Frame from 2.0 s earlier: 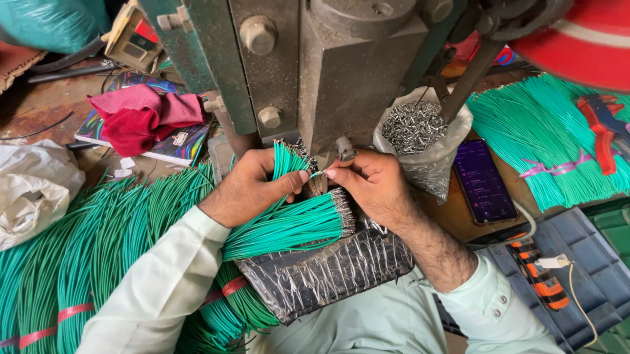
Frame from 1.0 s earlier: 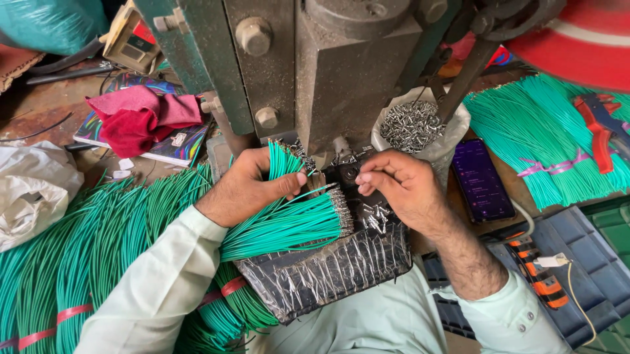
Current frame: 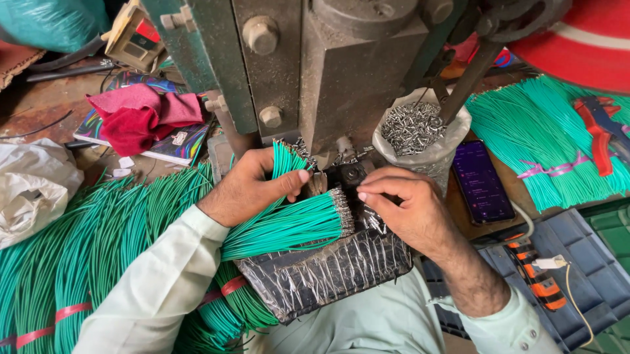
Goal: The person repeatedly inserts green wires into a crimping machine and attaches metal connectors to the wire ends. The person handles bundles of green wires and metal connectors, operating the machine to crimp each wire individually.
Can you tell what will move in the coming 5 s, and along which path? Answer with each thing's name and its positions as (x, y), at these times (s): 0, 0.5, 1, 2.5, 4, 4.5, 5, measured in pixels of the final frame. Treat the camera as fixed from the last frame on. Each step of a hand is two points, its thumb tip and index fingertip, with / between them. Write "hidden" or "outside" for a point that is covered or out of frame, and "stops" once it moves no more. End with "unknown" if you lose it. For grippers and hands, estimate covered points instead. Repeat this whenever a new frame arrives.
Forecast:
right hand: (361, 197)/(358, 191) (350, 174)/(340, 169) (333, 173)/(329, 169) (331, 172)/(329, 170) (331, 173)/(328, 168) (376, 206)/(369, 196) (346, 175)/(340, 165)

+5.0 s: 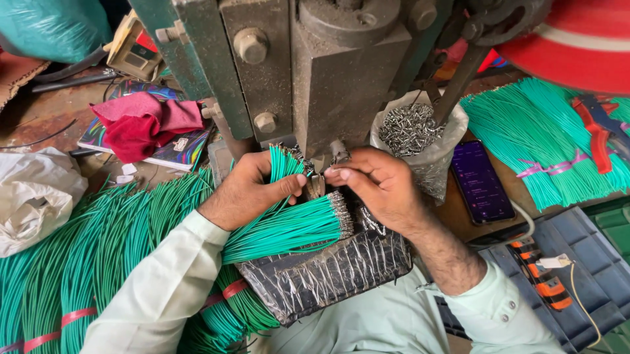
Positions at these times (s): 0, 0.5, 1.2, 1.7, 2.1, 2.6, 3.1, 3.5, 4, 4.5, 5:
right hand: (344, 176)/(338, 167) (329, 175)/(324, 169) (373, 199)/(372, 193) (331, 175)/(327, 171) (335, 183)/(329, 175) (364, 200)/(362, 193) (336, 175)/(332, 169) (330, 176)/(325, 172) (368, 205)/(362, 201) (370, 187)/(363, 175) (339, 171)/(335, 160)

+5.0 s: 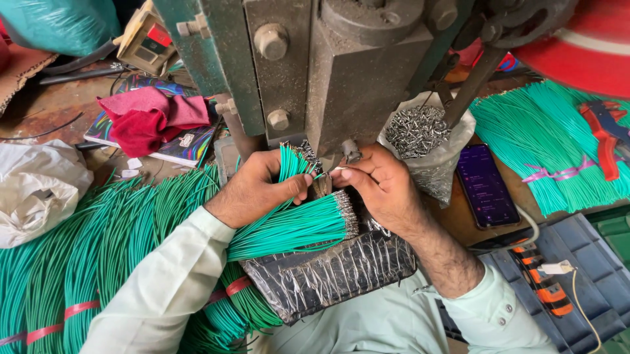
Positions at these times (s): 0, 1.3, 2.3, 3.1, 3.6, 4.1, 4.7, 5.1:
left hand: (308, 182)/(304, 193) (312, 185)/(308, 183) (309, 181)/(307, 186) (310, 181)/(310, 183) (311, 180)/(309, 185) (311, 182)/(311, 180) (312, 182)/(308, 188) (311, 181)/(307, 188)
right hand: (346, 171)/(342, 160) (374, 186)/(370, 179) (336, 175)/(331, 170) (366, 186)/(363, 179) (337, 177)/(335, 174) (347, 188)/(341, 181) (357, 178)/(350, 172) (337, 175)/(335, 175)

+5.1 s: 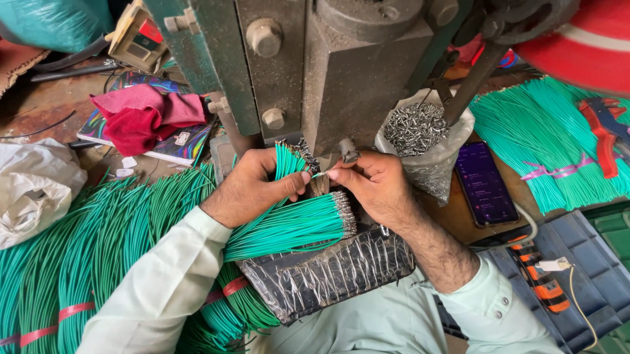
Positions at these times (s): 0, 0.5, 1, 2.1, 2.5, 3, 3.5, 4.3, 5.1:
handful of small metal connectors: hidden hidden hidden hidden hidden hidden hidden (423, 155) (366, 216)
right hand: (333, 174)/(332, 173) (357, 196)/(349, 192) (366, 188)/(361, 181) (370, 200)/(361, 194) (371, 190)/(364, 188) (333, 173)/(330, 171) (350, 185)/(343, 178) (409, 153)/(402, 147) (366, 167)/(362, 160)

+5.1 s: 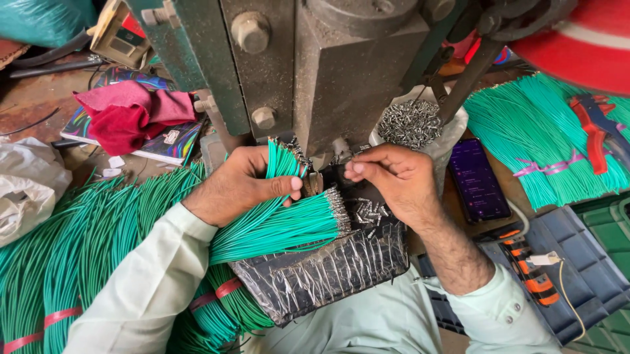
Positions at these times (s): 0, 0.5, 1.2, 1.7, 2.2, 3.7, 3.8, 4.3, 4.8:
right hand: (361, 165)/(356, 158) (330, 175)/(326, 169) (363, 197)/(362, 190) (345, 171)/(336, 166) (327, 173)/(326, 171) (329, 173)/(326, 169) (331, 169)/(330, 165) (328, 171)/(326, 169) (326, 173)/(324, 170)

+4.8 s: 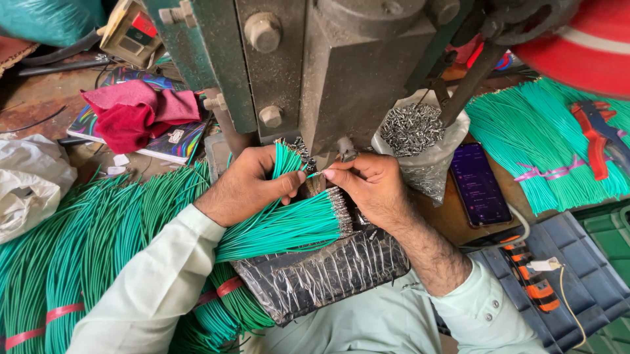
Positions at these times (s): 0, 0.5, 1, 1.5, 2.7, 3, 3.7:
right hand: (330, 174)/(328, 170) (371, 209)/(372, 201) (342, 176)/(338, 171) (331, 173)/(330, 169) (353, 175)/(345, 169) (333, 175)/(330, 171) (372, 204)/(363, 198)

